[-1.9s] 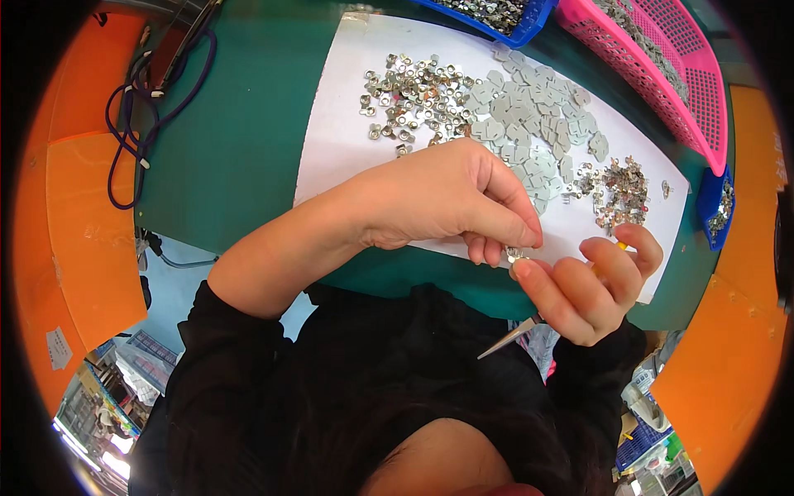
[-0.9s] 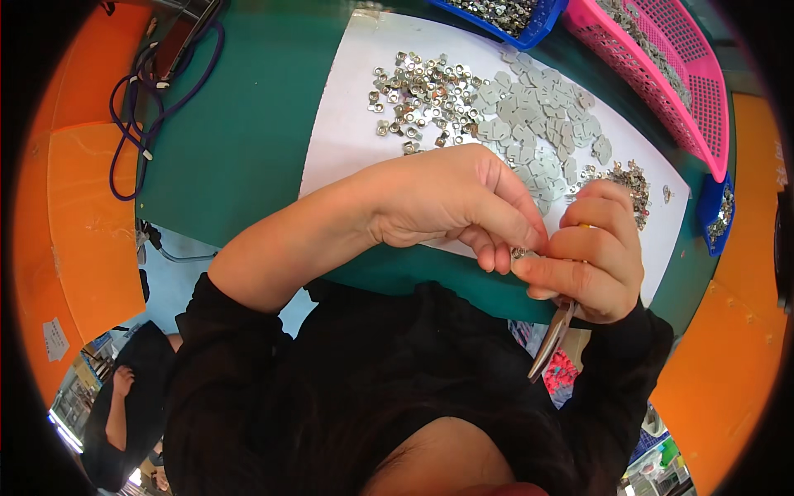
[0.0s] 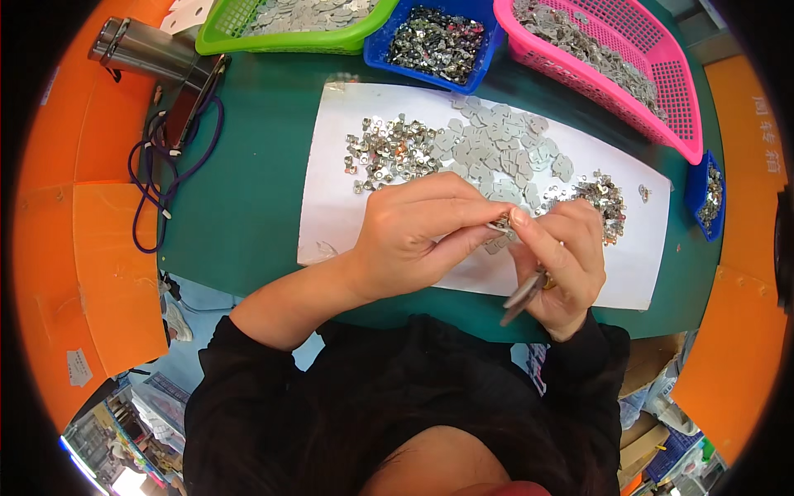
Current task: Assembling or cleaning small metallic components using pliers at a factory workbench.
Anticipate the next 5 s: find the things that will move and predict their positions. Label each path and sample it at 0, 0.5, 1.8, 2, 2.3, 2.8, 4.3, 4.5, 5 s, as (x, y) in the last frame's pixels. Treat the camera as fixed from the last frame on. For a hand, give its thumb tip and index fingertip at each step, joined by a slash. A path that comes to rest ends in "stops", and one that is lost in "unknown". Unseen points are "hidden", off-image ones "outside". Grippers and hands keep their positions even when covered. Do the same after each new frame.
yellow-handled needle-nose pliers: (538, 280) (561, 239) (548, 229) (545, 230) (550, 215) (553, 229) (531, 243) stops
grey plate with metal clips: (501, 226) (503, 231) (496, 208) (496, 201) (492, 199) (491, 220) (483, 215) stops
left hand: (484, 229)/(508, 207) (482, 231)/(508, 216) (487, 217)/(503, 206) (484, 200)/(500, 201) (486, 198)/(494, 211) (487, 209)/(495, 234) (476, 216)/(474, 214) stops
right hand: (502, 245)/(511, 215) (564, 211)/(568, 178) (549, 237)/(552, 223) (545, 237)/(547, 222) (562, 211)/(569, 199) (568, 205)/(574, 186) (521, 258)/(529, 255) (522, 254)/(533, 252) (513, 253)/(530, 251)

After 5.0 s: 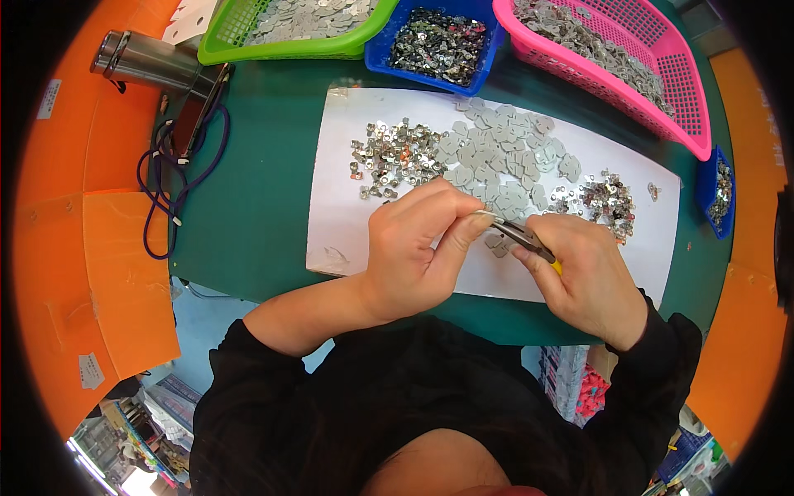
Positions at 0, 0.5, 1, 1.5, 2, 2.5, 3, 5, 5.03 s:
yellow-handled needle-nose pliers: (535, 244) (526, 242) (522, 238) (523, 225) (564, 232) (563, 227) (664, 218) (547, 243) (549, 244)
grey plate with metal clips: (486, 216) (480, 206) (478, 199) (477, 192) (508, 222) (509, 231) (620, 195) (647, 201) (647, 201)
left hand: (477, 215)/(474, 217) (474, 209)/(475, 213) (472, 205)/(474, 205) (473, 197)/(476, 200) (492, 235)/(509, 208) (489, 242)/(506, 211) (474, 237)/(491, 201) (491, 228)/(490, 218) (492, 227)/(492, 217)
right hand: (520, 256)/(537, 253) (508, 259)/(529, 260) (504, 249)/(520, 259) (514, 232)/(524, 236) (576, 218)/(580, 211) (524, 240)/(525, 232) (640, 209)/(636, 207) (521, 237)/(531, 238) (520, 240)/(531, 238)

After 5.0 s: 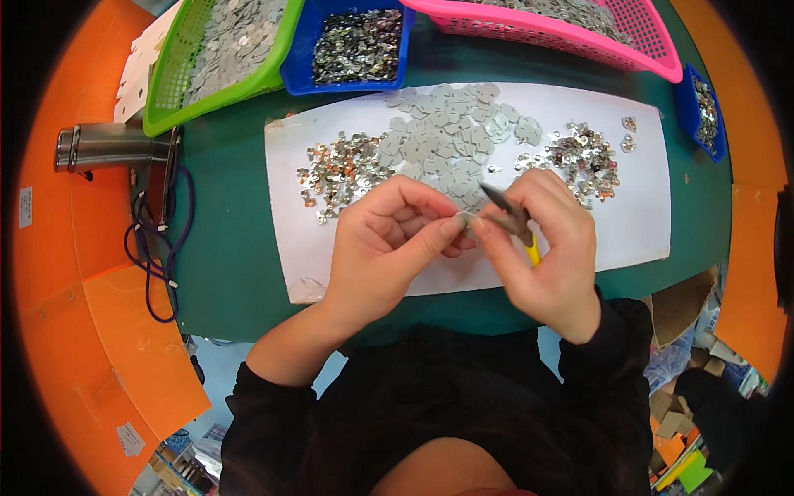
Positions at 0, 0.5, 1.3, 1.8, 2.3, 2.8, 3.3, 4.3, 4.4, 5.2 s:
yellow-handled needle-nose pliers: (520, 223) (476, 247) (602, 210) (523, 241) (557, 216) (527, 228) (500, 257) (532, 251) (532, 250) (527, 254)
flat grey plate: (468, 223) (451, 204) (450, 210) (445, 197) (473, 218) (475, 227) (473, 229) stops
small shiny metal clip: hidden hidden hidden (473, 228) (496, 214) (485, 215) (479, 219) (479, 244) stops
left hand: (451, 222)/(450, 210) (440, 216)/(451, 196) (448, 222)/(462, 200) (434, 200)/(458, 203) (458, 223)/(475, 224) (466, 231)/(479, 233) (469, 230)/(484, 233) (464, 246)/(466, 235) stops
right hand: (488, 226)/(498, 222) (480, 247)/(471, 221) (576, 203)/(587, 198) (496, 222)/(489, 207) (508, 215)/(511, 216) (500, 219)/(503, 213) (505, 237)/(490, 210) (525, 270)/(548, 259) (525, 269)/(549, 259) (516, 269)/(544, 263)

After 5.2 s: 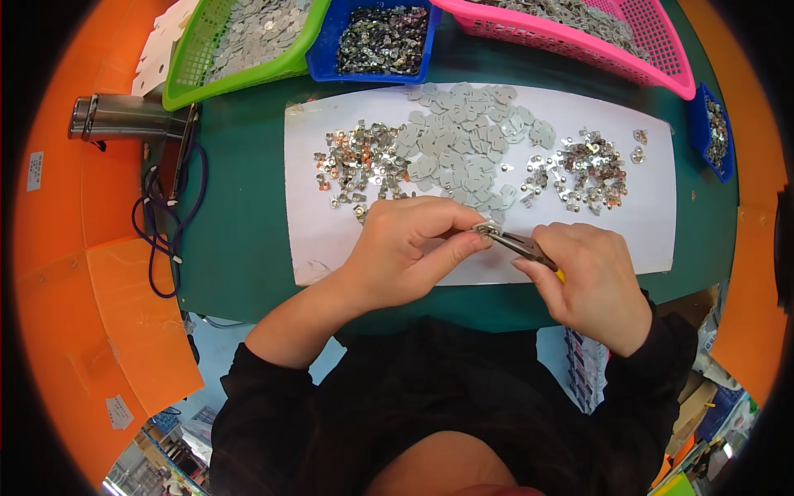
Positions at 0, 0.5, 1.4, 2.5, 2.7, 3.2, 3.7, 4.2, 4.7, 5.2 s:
yellow-handled needle-nose pliers: (533, 252) (538, 282) (523, 300) (553, 267) (544, 271) (539, 274) (547, 263) (546, 258) (550, 253) (552, 247)
flat grey plate: (484, 227) (491, 273) (483, 295) (495, 272) (496, 281) (494, 285) (492, 266) (497, 258) (496, 252) (498, 241)
small shiny metal clip: (486, 232) (489, 280) (480, 302) (497, 280) (498, 289) (496, 292) (493, 273) (499, 264) hidden hidden
left hand: (472, 238)/(479, 232) (473, 270)/(483, 261) (480, 299)/(481, 279) (482, 273)/(484, 256) (484, 277)/(487, 260) (477, 277)/(486, 265) (472, 262)/(482, 250) (473, 259)/(479, 246) (477, 254)/(479, 236) (482, 251)/(479, 227)
right hand: (521, 266)/(549, 262) (525, 305)/(546, 294) (511, 326)/(526, 330) (531, 276)/(572, 253) (521, 281)/(563, 256) (522, 285)/(553, 257) (543, 275)/(578, 260) (563, 270)/(586, 261) (568, 261)/(595, 254) (548, 266)/(578, 254)

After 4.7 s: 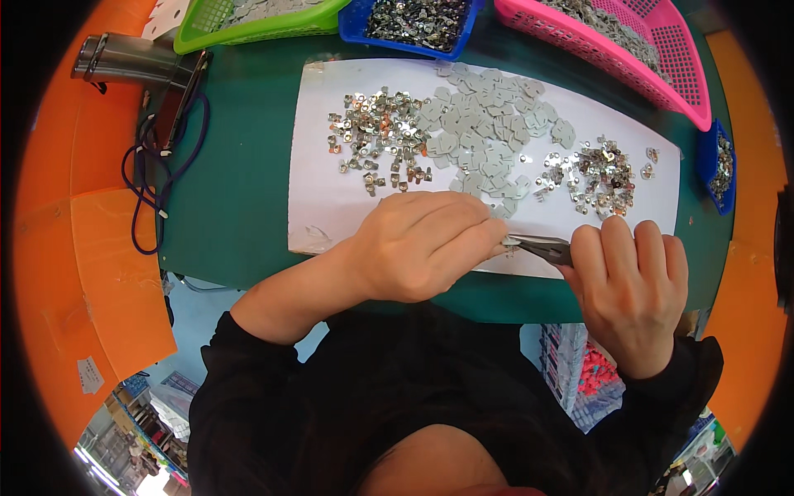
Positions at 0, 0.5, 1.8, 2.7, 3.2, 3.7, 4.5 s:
yellow-handled needle-nose pliers: (558, 250) (558, 245) (513, 276) (492, 203) (555, 206) (516, 212) (475, 225)
flat grey plate: (507, 241) (509, 230) (420, 255) (396, 176) (392, 170) (387, 165) (379, 172)
small shiny metal clip: hidden hidden (419, 261) (390, 181) hidden hidden hidden
left hand: (486, 241)/(494, 222) (491, 238)/(493, 213) (412, 222)/(418, 220) (404, 197)/(408, 149) (385, 175)/(407, 156) (373, 167)/(396, 151) (366, 177)/(382, 156)
right hand: (574, 261)/(603, 257) (552, 263)/(583, 256) (477, 246)/(483, 239) (506, 211)/(486, 188) (539, 209)/(526, 185) (508, 207)/(498, 191) (482, 226)/(466, 210)

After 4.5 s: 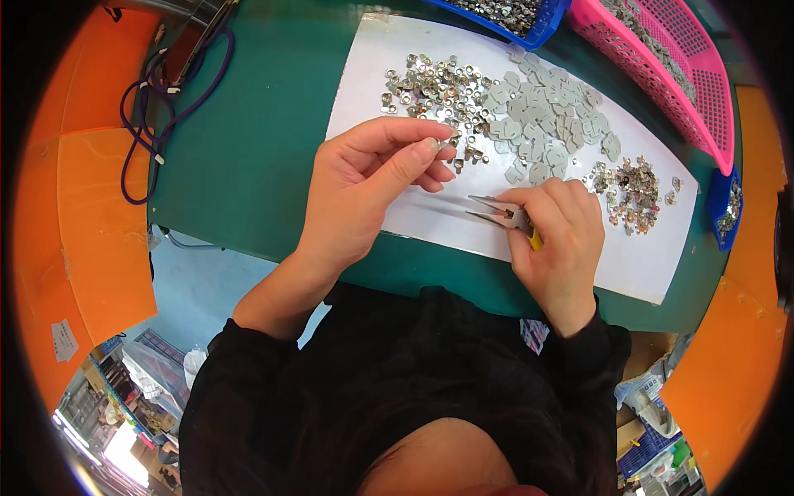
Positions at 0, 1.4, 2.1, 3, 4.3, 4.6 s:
yellow-handled needle-nose pliers: (515, 217) (564, 215) (561, 219) (561, 213) (543, 251) (542, 253)
flat grey plate: (439, 144) (517, 193) (513, 197) (511, 194) (521, 199) (519, 199)
left hand: (426, 146)/(443, 127) (507, 192)/(515, 193) (506, 195)/(515, 193) (502, 193)/(512, 192) (507, 201)/(515, 200) (505, 206)/(515, 201)
right hand: (519, 219)/(512, 200) (531, 198)/(540, 200) (527, 201)/(537, 205) (528, 202)/(536, 198) (535, 208)/(542, 203) unknown

